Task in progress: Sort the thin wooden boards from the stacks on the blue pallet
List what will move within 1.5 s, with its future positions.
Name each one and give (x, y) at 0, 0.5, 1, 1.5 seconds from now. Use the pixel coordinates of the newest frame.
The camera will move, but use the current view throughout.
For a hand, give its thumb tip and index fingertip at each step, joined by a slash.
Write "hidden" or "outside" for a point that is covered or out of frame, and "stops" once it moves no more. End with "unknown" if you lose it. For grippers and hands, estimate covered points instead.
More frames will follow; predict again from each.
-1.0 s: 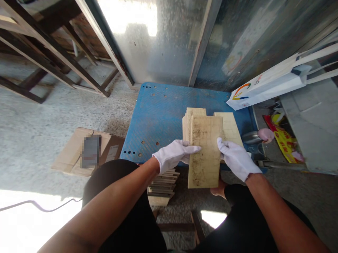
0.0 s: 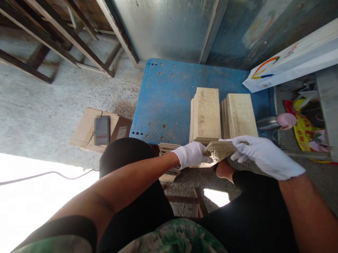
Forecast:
thin wooden board: (218, 150) (203, 164) (196, 159) (196, 158)
left hand: (212, 163)/(209, 160) (194, 151)/(195, 143) (187, 149)/(189, 144) (189, 147)/(190, 144)
right hand: (233, 143)/(226, 143) (209, 163)/(211, 163) (203, 156)/(206, 157) (202, 151)/(205, 154)

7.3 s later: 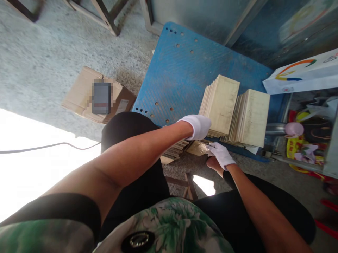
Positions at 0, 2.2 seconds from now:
right hand: (205, 146)/(207, 147) (236, 137)/(232, 136)

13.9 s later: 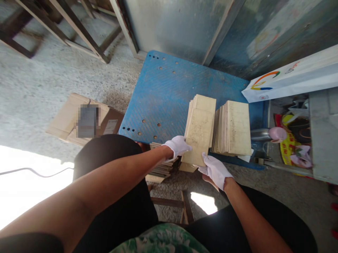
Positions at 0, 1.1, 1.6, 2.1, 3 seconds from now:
thin wooden board: (198, 137) (207, 155) (219, 174) (190, 173) (189, 167)
left hand: (191, 150)/(191, 146) (202, 155)/(201, 150) (205, 176)/(212, 170) (183, 161)/(189, 156) (182, 157)/(187, 152)

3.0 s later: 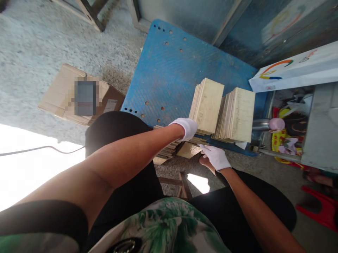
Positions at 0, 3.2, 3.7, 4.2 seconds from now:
thin wooden board: (209, 105) (219, 140) (200, 152) hidden
left hand: (187, 139)/(191, 136) (205, 146)/(202, 147) (185, 145)/(189, 141) (184, 143)/(188, 140)
right hand: (201, 147)/(200, 147) (237, 138)/(233, 138) (212, 154)/(214, 155) unknown

